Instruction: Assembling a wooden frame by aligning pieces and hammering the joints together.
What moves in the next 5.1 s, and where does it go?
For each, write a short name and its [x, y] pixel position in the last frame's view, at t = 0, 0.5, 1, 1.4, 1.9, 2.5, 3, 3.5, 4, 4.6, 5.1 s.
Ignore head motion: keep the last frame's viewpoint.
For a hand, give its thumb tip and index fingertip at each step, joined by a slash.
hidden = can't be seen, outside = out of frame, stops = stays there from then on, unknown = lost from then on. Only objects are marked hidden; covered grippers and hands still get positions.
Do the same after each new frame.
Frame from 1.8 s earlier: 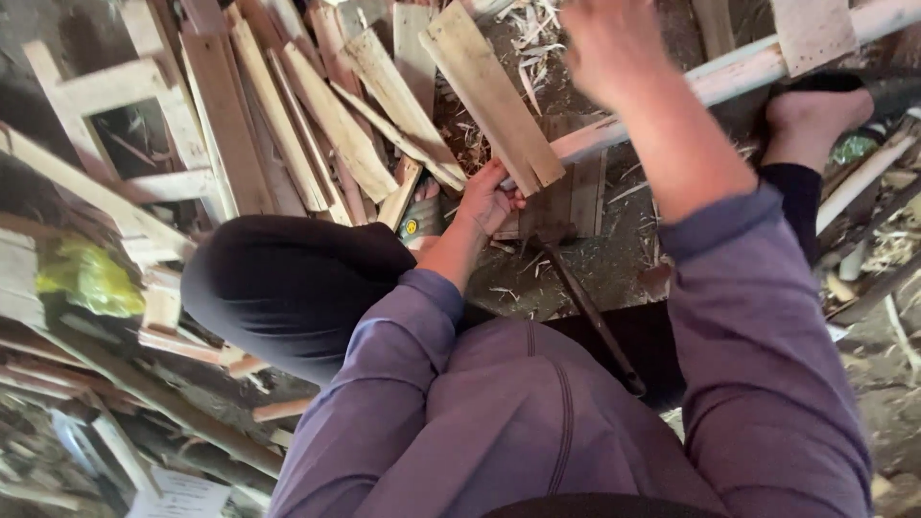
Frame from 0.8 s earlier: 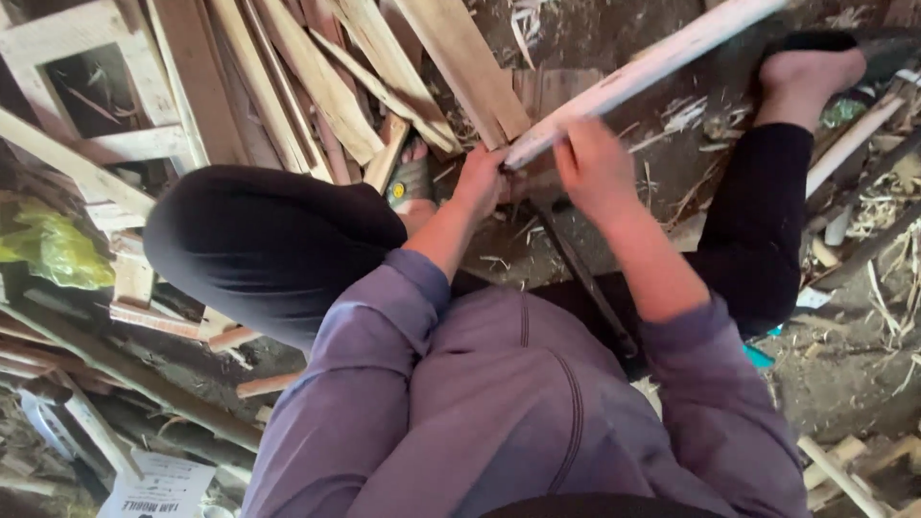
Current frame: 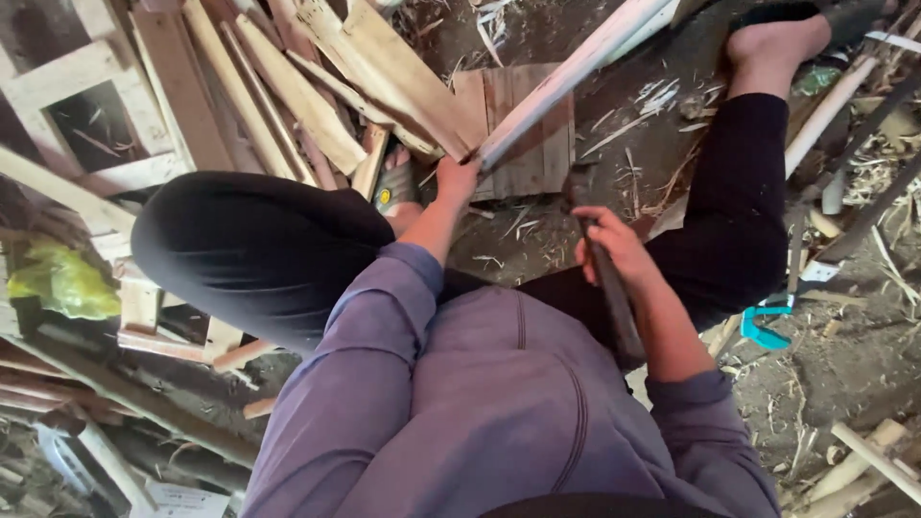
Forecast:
wooden frame of round poles and crossboards: [583, 60] [577, 49] [589, 61] [600, 59] [602, 54] [570, 66] [611, 46] [634, 35] [619, 47] [615, 60] [632, 57]
dark claw hammer: [604, 266] [566, 231] [532, 175] [517, 156] [484, 165] [461, 185] [488, 156] [504, 152] [535, 149] [585, 132] [611, 138]
short flat wooden slat: [406, 79] [403, 76] [415, 85] [437, 93] [448, 94] [411, 104] [420, 88] [427, 84] [415, 95] [412, 93] [421, 91]
left hand: [478, 158]/[475, 158] [458, 170]/[461, 150] [469, 168]/[471, 162] [479, 164]/[473, 158] [479, 164]/[477, 161] [461, 181]/[458, 189] [488, 160]/[484, 165] [502, 157]/[493, 172] [536, 156]/[522, 169] [581, 142]/[567, 152] [596, 159]/[583, 165]
right hand: [590, 229]/[575, 210] [544, 238]/[540, 219] [511, 182]/[525, 188] [506, 167]/[519, 171] [478, 179]/[496, 182] [459, 207]/[458, 186] [484, 185]/[485, 150] [553, 88]/[554, 73] [536, 103]/[534, 99] [530, 115]/[529, 106] [545, 114]/[545, 111]

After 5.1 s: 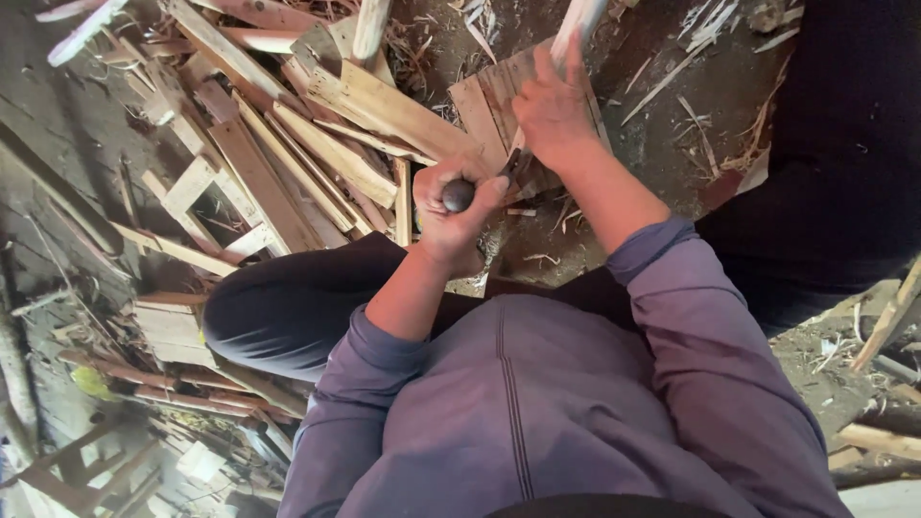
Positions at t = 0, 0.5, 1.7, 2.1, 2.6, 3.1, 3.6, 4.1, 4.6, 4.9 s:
wooden frame of round poles and crossboards: [576, 26] outside outside outside outside [527, 41] [527, 41] [527, 41] [527, 41] outside
dark claw hammer: [468, 187] [458, 203] [456, 243] [450, 245] [438, 280] [426, 272] [437, 278] [594, 211] [624, 173] [613, 199]
short flat wooden slat: [407, 118] [400, 114] [412, 114] [409, 113] [418, 112] [424, 115] [424, 115] [424, 115] [417, 138] [418, 141]
left hand: [502, 188]/[483, 201] [508, 197]/[484, 202] [432, 327]/[416, 324] [429, 329]/[413, 332] [407, 358]/[396, 354] [397, 326]/[384, 329] [403, 323]/[395, 329] [593, 228]/[604, 200] [402, 129]/[381, 135] [406, 134]/[403, 135]
right hand: [525, 105]/[525, 102] [518, 53]/[528, 53] [513, 43]/[521, 41] [508, 50]/[516, 52] [520, 47]/[523, 42] [525, 180]/[513, 170] [537, 204]/[529, 202] [581, 221]/[584, 194] [681, 102]/[722, 88] [547, 88]/[581, 68]

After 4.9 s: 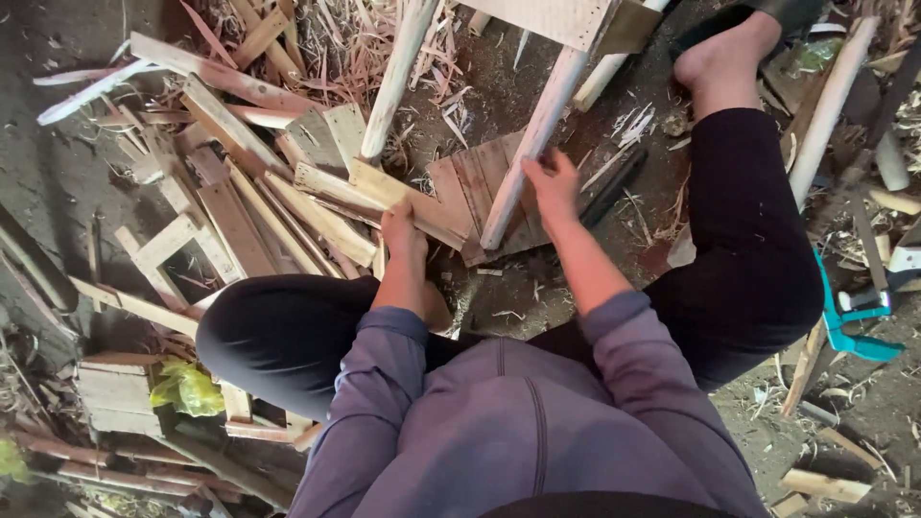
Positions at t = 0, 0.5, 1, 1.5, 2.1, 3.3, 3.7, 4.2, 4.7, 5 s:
wooden frame of round poles and crossboards: [554, 72] [582, 67] [664, 11] [685, 8] [686, 14] [661, 81] [652, 69] [643, 59] [629, 66] [622, 69]
short flat wooden slat: [413, 204] [431, 160] [456, 122] [469, 127] [464, 128] [457, 135] [478, 142] [482, 144] [483, 155] [485, 155]
left hand: [403, 198]/[399, 200] [425, 163]/[408, 151] [454, 126]/[442, 114] [496, 148]/[484, 133] [487, 144]/[482, 135] [467, 142]/[473, 139] [463, 145]/[468, 141] [475, 152]/[479, 151] stops
right hand: [526, 160]/[551, 148] [568, 97]/[568, 109] [594, 51]/[602, 58] [607, 46]/[606, 61] [608, 52]/[601, 53] [589, 54]/[581, 56] [616, 68]/[606, 67] [621, 76]/[616, 72] [609, 87]/[606, 85] [609, 87]/[604, 88]

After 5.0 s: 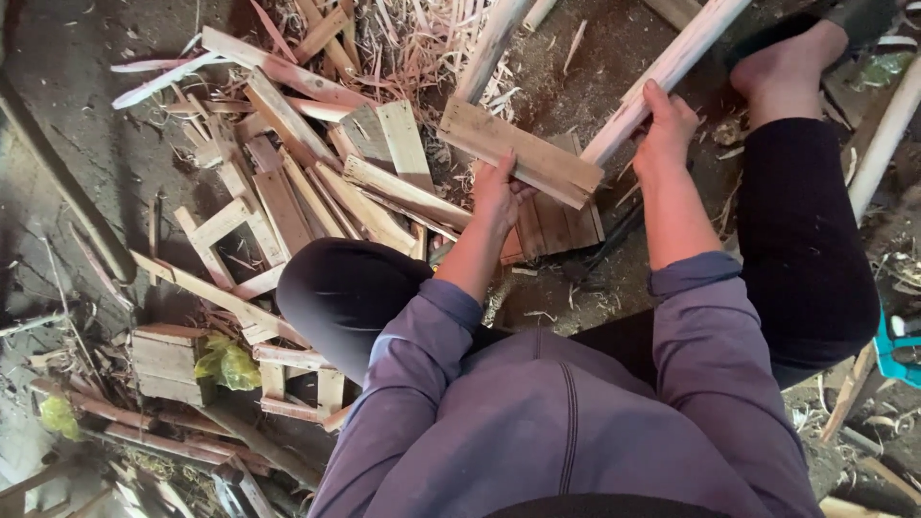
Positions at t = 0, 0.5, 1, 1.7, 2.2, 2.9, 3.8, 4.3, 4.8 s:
wooden frame of round poles and crossboards: [669, 69] [664, 80] [656, 87] [638, 33] [638, 88] outside outside outside [570, 94]
dark claw hammer: [616, 235] [616, 235] [616, 235] [637, 210] [639, 255] [689, 266] [721, 40] [784, 22] [688, 153]
short flat wooden slat: [521, 152] [537, 169] [531, 173] [520, 179] [524, 175] [518, 191] [532, 154] [577, 107] [559, 121]
left hand: [509, 155]/[516, 153] [530, 176]/[535, 181] [526, 180]/[527, 185] [520, 195]/[521, 205] [488, 167]/[484, 171] [478, 102]/[461, 83] outside outside [465, 77]/[446, 51]
right hand: [654, 89]/[649, 89] [648, 105]/[646, 103] [655, 169]/[657, 173] [604, 243]/[603, 235] [608, 275]/[611, 263] [641, 264]/[655, 270] [657, 99]/[676, 94] [692, 70]/[721, 55] [664, 117]/[681, 93]

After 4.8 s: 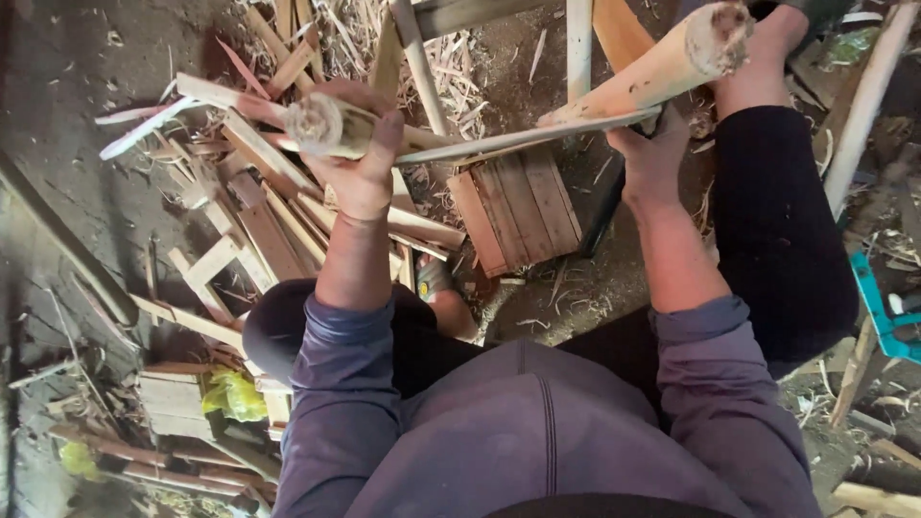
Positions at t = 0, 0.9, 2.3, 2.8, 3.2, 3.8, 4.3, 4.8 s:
wooden frame of round poles and crossboards: [511, 122] [543, 204] [487, 220] [482, 226] [484, 227] [484, 219] [483, 219] [483, 188]
dark claw hammer: [619, 180] [568, 269] [504, 204] [516, 212] [518, 232] [543, 274] [528, 269] [539, 252]
short flat wooden slat: [504, 150] [505, 190] [510, 201] [509, 209] [514, 220] [534, 222] [516, 317] [516, 317]
left hand: [395, 122]/[370, 102] [427, 230]/[408, 228] [430, 250]/[404, 251] [433, 258]/[422, 259] [429, 261]/[405, 262] [410, 260]/[379, 251] [401, 259]/[379, 246] [378, 224]/[347, 221]
right hand: [614, 132]/[628, 107] [562, 289]/[571, 286] [503, 215]/[513, 220] [511, 223]/[524, 234] [516, 236]/[526, 249] [533, 278]/[547, 289] [517, 266]/[524, 270] [553, 276]/[570, 281]

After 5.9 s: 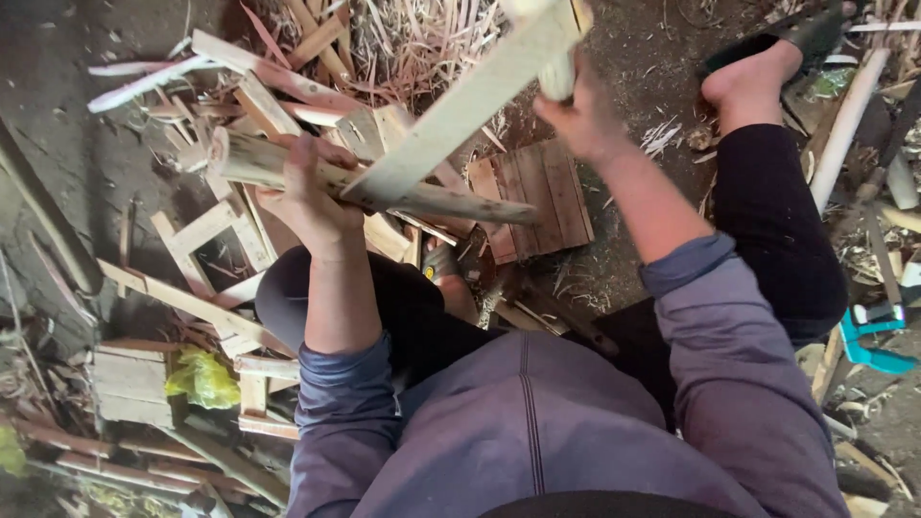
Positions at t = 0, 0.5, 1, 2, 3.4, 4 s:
wooden frame of round poles and crossboards: [439, 137] [508, 165] [553, 193] [621, 201] [595, 181] [556, 152]
left hand: [305, 145]/[298, 141] [337, 155]/[356, 167] [396, 182]/[423, 189] [448, 186]/[480, 181] [520, 200]/[511, 189] [505, 171]/[491, 156]
right hand: [538, 106]/[548, 56] [582, 80]/[593, 47] [612, 108]/[616, 76] [703, 123]/[720, 86] [699, 224]/[767, 182] [661, 176]/[682, 158]

